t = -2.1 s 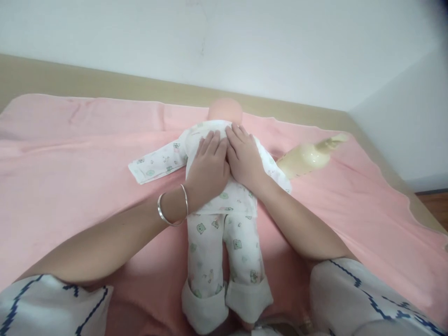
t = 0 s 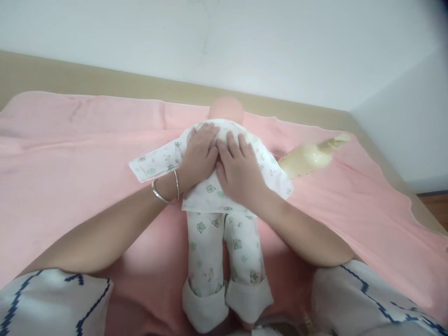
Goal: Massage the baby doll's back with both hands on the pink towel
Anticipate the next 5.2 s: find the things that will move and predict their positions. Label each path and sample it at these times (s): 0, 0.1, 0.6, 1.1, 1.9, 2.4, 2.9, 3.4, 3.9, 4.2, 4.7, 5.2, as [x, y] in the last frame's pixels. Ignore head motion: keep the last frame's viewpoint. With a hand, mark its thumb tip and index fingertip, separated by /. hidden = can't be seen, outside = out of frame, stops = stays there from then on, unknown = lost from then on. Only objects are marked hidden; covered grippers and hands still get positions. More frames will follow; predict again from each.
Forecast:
left hand: [213, 147]/[221, 131] [212, 143]/[218, 129] [214, 138]/[217, 130] [214, 139]/[217, 130] [214, 140]/[218, 130] [216, 139]/[218, 130] [215, 139]/[217, 130] [217, 138]/[218, 130] [216, 139]/[217, 131] [216, 138]/[215, 129] [214, 138]/[211, 125] [224, 155]/[227, 137]
right hand: [219, 162]/[219, 140] [212, 171]/[215, 145] [219, 162]/[212, 142] [222, 158]/[214, 141] [222, 158]/[213, 142] [222, 159]/[214, 142] [222, 159]/[213, 143] [222, 158]/[213, 143] [223, 159]/[214, 143] [223, 158]/[214, 143] [221, 159]/[214, 140] [230, 142]/[225, 127]

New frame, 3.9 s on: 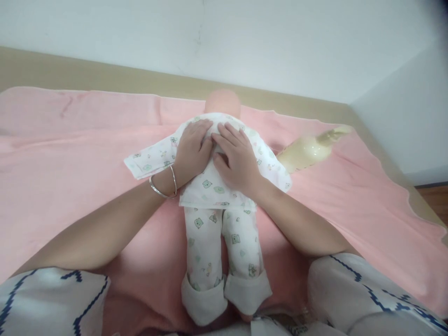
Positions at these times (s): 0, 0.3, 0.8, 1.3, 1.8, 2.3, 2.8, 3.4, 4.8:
left hand: [213, 133]/[214, 125] [213, 132]/[212, 124] [210, 132]/[207, 119] [221, 150]/[224, 131] [213, 141]/[213, 122] [214, 141]/[214, 123] [216, 142]/[215, 124] [215, 142]/[216, 124] [209, 139]/[215, 126]
right hand: [220, 154]/[210, 137] [220, 154]/[210, 137] [218, 154]/[211, 135] [227, 137]/[222, 121] [222, 154]/[216, 137] [225, 145]/[213, 127] [227, 139]/[223, 120] [218, 155]/[221, 132] [223, 147]/[209, 133]

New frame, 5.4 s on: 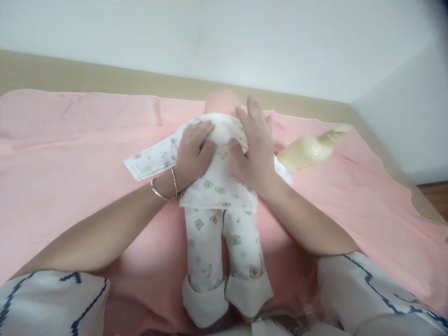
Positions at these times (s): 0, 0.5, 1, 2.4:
left hand: [210, 142]/[216, 126] [209, 142]/[216, 127] [210, 142]/[216, 127] [269, 129]/[276, 122]
right hand: [233, 143]/[227, 114] [228, 146]/[217, 119] [230, 142]/[221, 121] unknown

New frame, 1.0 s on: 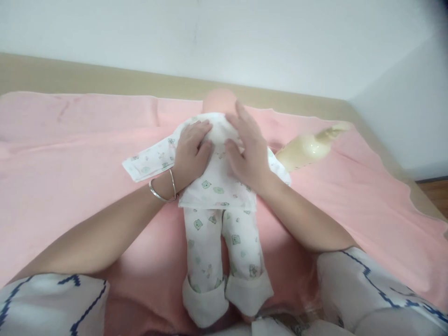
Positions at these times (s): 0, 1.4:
left hand: [208, 141]/[215, 127] [267, 128]/[275, 120]

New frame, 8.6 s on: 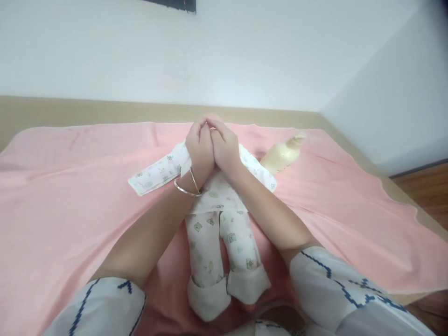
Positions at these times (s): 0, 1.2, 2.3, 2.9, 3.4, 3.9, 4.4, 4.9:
right hand: [214, 131]/[202, 126] [207, 169]/[208, 149] [203, 177]/[200, 154] [208, 162]/[200, 146] [210, 155]/[212, 138] [214, 154]/[212, 139] [213, 156]/[212, 141] [214, 162]/[213, 148]

